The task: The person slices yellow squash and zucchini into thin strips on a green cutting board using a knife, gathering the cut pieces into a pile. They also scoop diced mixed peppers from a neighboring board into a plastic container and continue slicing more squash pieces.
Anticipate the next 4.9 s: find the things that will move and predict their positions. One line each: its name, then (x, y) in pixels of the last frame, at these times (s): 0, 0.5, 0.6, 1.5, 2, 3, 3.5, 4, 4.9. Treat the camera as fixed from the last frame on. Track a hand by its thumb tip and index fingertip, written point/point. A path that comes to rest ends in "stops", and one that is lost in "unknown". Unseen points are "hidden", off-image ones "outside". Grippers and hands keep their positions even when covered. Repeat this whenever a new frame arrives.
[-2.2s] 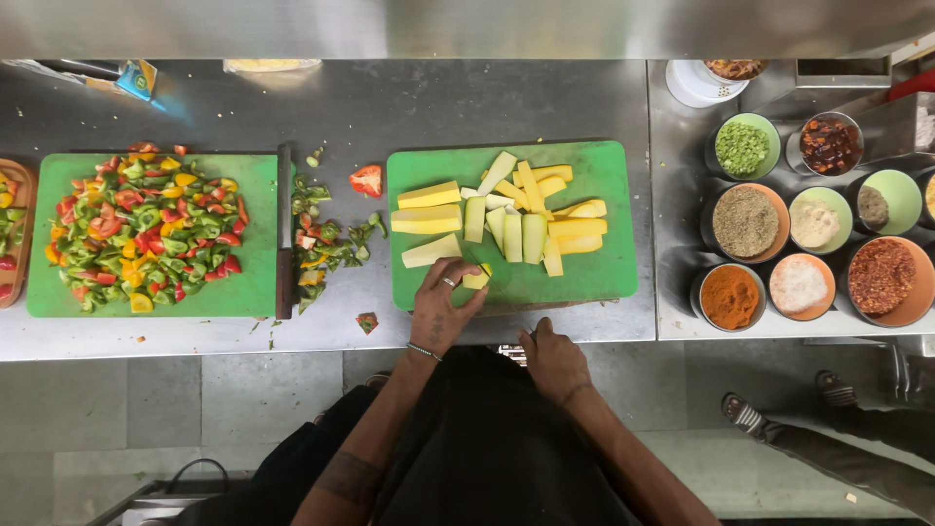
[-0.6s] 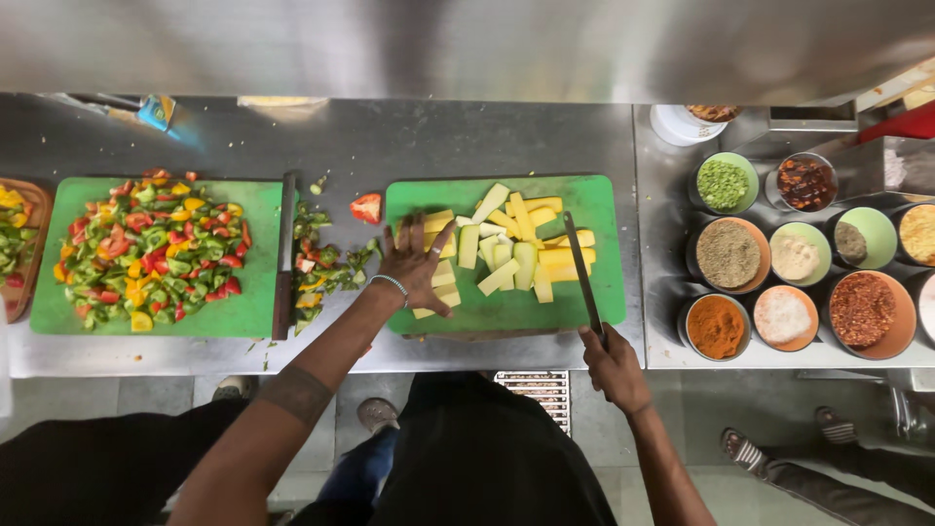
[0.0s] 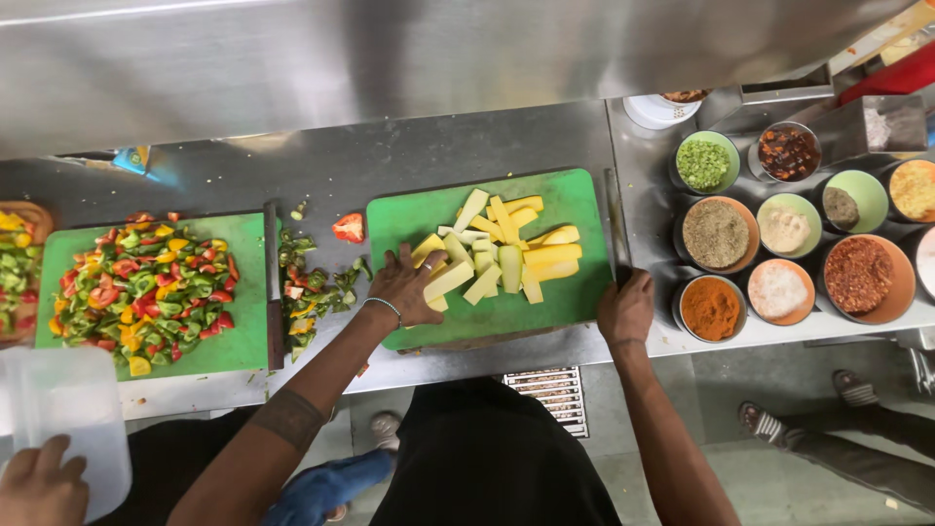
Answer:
black-handled kitchen knife: (618, 241) (609, 258) stops
handful of squash core pieces: (438, 269) (435, 271) (432, 273) (541, 415) outside outside outside hidden hidden
pale zucchini core piece: (457, 251) (457, 251) (457, 255) (576, 457) outside hidden hidden hidden hidden
left hand: (436, 323)/(443, 252) (440, 323)/(439, 258) (441, 326)/(438, 261) (515, 394)/(551, 364) outside outside outside outside (533, 284)/(505, 216)
right hand: (612, 281)/(632, 270) (490, 308)/(495, 264) (466, 305)/(451, 265) (570, 481)/(576, 461) outside outside unknown

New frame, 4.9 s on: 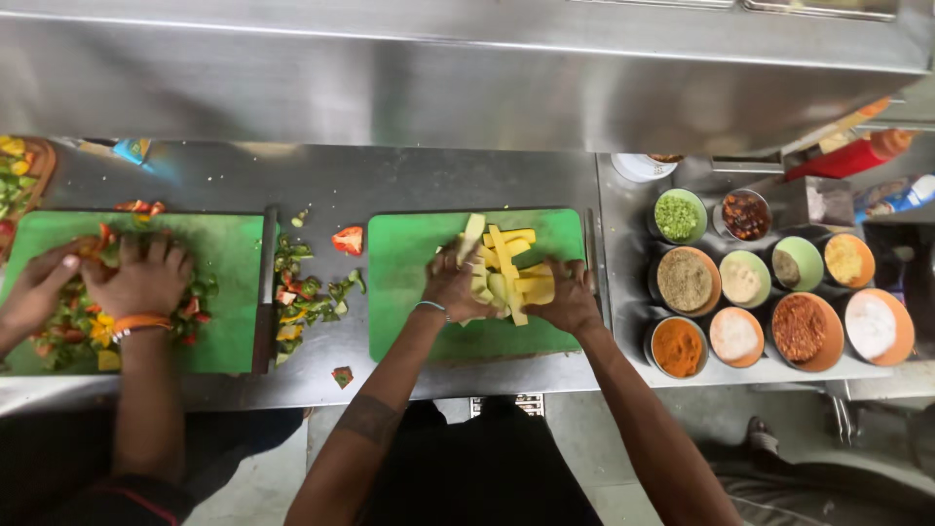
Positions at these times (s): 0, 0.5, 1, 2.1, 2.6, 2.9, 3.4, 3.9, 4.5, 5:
black-handled kitchen knife: (593, 266) (601, 265) (602, 280) (604, 286) (580, 335) (565, 250) (552, 337) (546, 334) stops
tapered yellow squash piece: hidden (544, 290) (550, 297) (533, 306) (514, 322) (515, 325) (517, 322) (523, 325) (528, 323) (526, 316)
yellow squash slab: hidden hidden hidden (529, 270) (529, 270) (529, 261) (530, 242) stops
left hand: (497, 318)/(474, 242) (472, 305)/(461, 272) (552, 305)/(562, 279) (529, 309)/(521, 305) (513, 354)/(517, 306) (516, 350)/(519, 307) (509, 352)/(518, 311) (512, 341)/(523, 309) (519, 339)/(527, 304) (511, 294)/(525, 277)
right hand: (523, 313)/(549, 253) (594, 316)/(613, 290) (595, 312)/(610, 299) (592, 302)/(609, 297) (568, 352)/(564, 356) (547, 264)/(535, 263) (547, 368)/(542, 379) (542, 376)/(552, 378) (539, 367)/(551, 373) (541, 365)/(551, 369)

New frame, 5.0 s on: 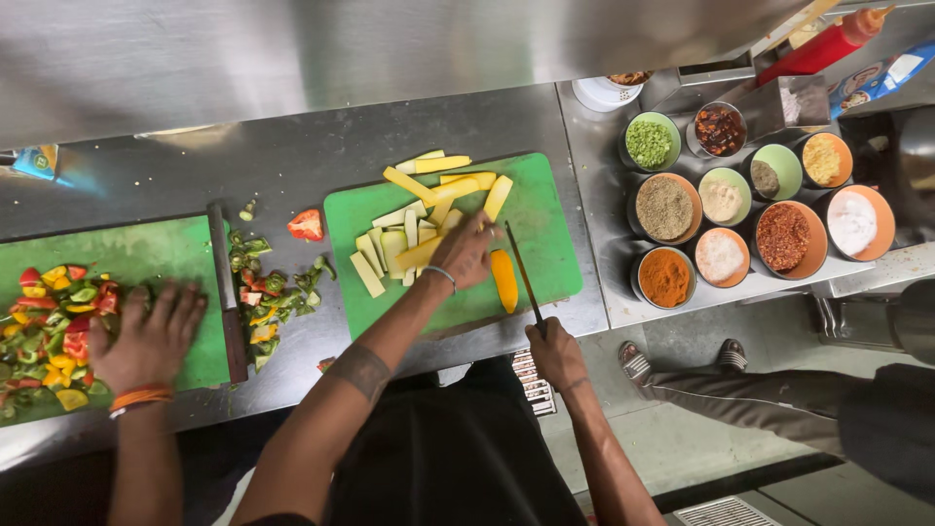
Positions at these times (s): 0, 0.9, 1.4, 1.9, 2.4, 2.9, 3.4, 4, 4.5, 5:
yellow squash slab: (495, 200) (495, 200) (495, 200) (495, 200) (495, 200) (495, 200) (495, 200) (504, 205) (500, 278) (504, 281)
left hand: (485, 259)/(497, 239) (498, 293)/(509, 270) (499, 289)/(508, 265) (501, 288)/(505, 264) (500, 291)/(500, 269) (499, 290)/(500, 269) (501, 269)/(500, 261) (499, 214)/(494, 209) (490, 300)/(497, 271) (495, 297)/(500, 265)

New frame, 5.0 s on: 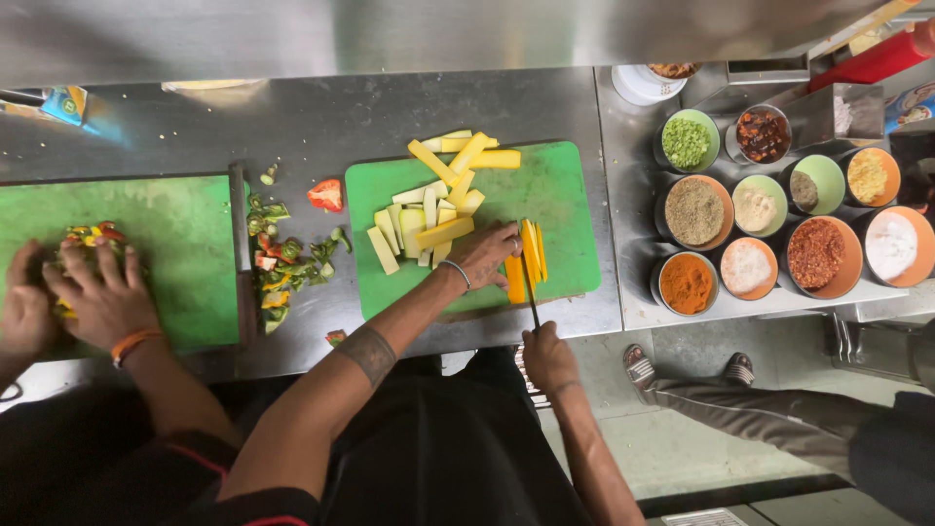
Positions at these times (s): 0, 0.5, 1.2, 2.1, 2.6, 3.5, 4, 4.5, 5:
black-handled kitchen knife: (529, 289) (521, 268) (514, 285) (517, 285) (514, 286) (506, 283) (500, 302) (518, 290) (517, 288)
narrow yellow squash slab: (444, 232) (444, 232) (444, 232) (490, 267) (499, 280) (496, 278) hidden hidden hidden
yellow squash slab: (469, 203) (469, 203) (469, 203) (469, 203) (469, 203) (469, 203) (469, 201) (500, 284) (506, 283)
left hand: (505, 288)/(513, 256) (504, 284)/(512, 250) (498, 276)/(498, 253) (501, 278)/(485, 274) (490, 289)/(496, 261) (486, 283)/(487, 261) (463, 222)/(464, 199) (489, 287)/(485, 262) (487, 282)/(497, 263)
right hand: (522, 331)/(540, 334) (514, 312)/(530, 306) (504, 323)/(531, 318) (514, 326)/(525, 336) (512, 329)/(527, 335) (500, 318)/(524, 311) (494, 340)/(509, 345) (514, 329)/(527, 337) (515, 328)/(529, 334)

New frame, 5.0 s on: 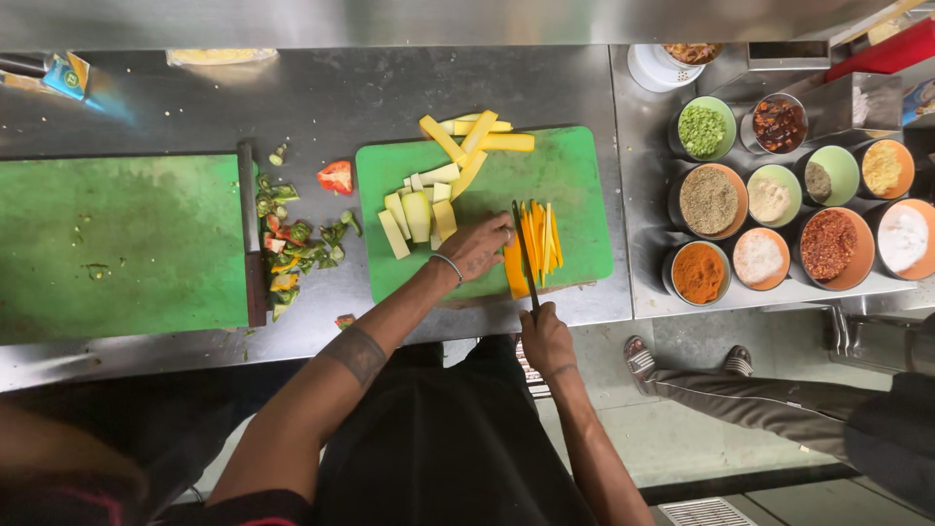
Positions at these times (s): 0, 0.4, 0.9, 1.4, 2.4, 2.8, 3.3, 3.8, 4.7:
black-handled kitchen knife: (527, 272) (522, 265) (528, 276) (519, 256) (508, 281) (517, 280) (519, 279) (520, 275) (510, 264)
short yellow squash slab: (444, 222) (444, 222) (444, 222) (444, 222) (452, 236) (479, 222) (484, 216) (497, 263) (498, 265)
left hand: (498, 264)/(508, 245) (510, 294)/(506, 252) (500, 268)/(508, 248) (517, 249)/(511, 243) (453, 238)/(443, 194) (468, 230)/(468, 223) (479, 231)/(476, 225) (489, 284)/(494, 253) (490, 273)/(492, 248)
right hand: (524, 312)/(538, 318) (518, 309)/(529, 314) (523, 317)/(541, 319) (516, 299)/(532, 300) (504, 319)/(515, 329) (513, 319)/(522, 327) (516, 319)/(523, 328) (516, 316)/(526, 321) (507, 305)/(524, 303)

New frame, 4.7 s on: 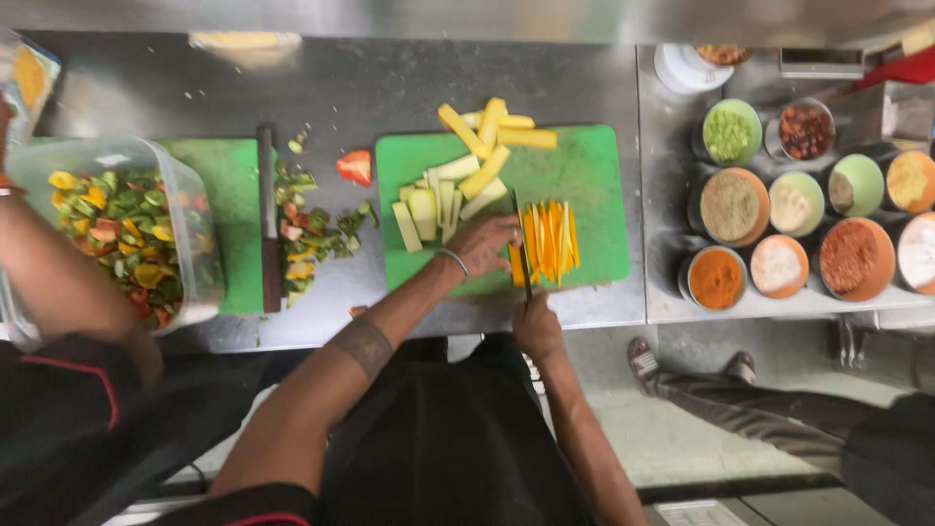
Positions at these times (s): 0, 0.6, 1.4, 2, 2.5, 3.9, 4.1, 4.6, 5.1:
black-handled kitchen knife: (524, 260) (526, 275) (517, 285) (521, 271) (518, 264) (605, 266) (598, 246) (586, 227) (599, 211)
green-skinned zucchini slab: (484, 199) (484, 199) (481, 186) (505, 258) (506, 258) hidden hidden hidden hidden
bunch of thin squash strips: (551, 240) (551, 240) (551, 240) (551, 240) (551, 240) (550, 255) (547, 257) (531, 245) (530, 244)
left hand: (506, 268)/(510, 243) (505, 266)/(510, 245) (484, 195)/(483, 186) (500, 265)/(504, 244) (497, 265)/(500, 247) (494, 302)/(587, 247) (499, 290)/(584, 246) (530, 277)/(556, 227) (533, 273)/(538, 218)
right hand: (520, 302)/(537, 300) (522, 320)/(538, 324) (512, 327)/(527, 331) (520, 313)/(536, 316) (518, 304)/(534, 304) (558, 309)/(573, 313) (557, 291)/(573, 287) (546, 281)/(571, 262) (559, 262)/(571, 245)

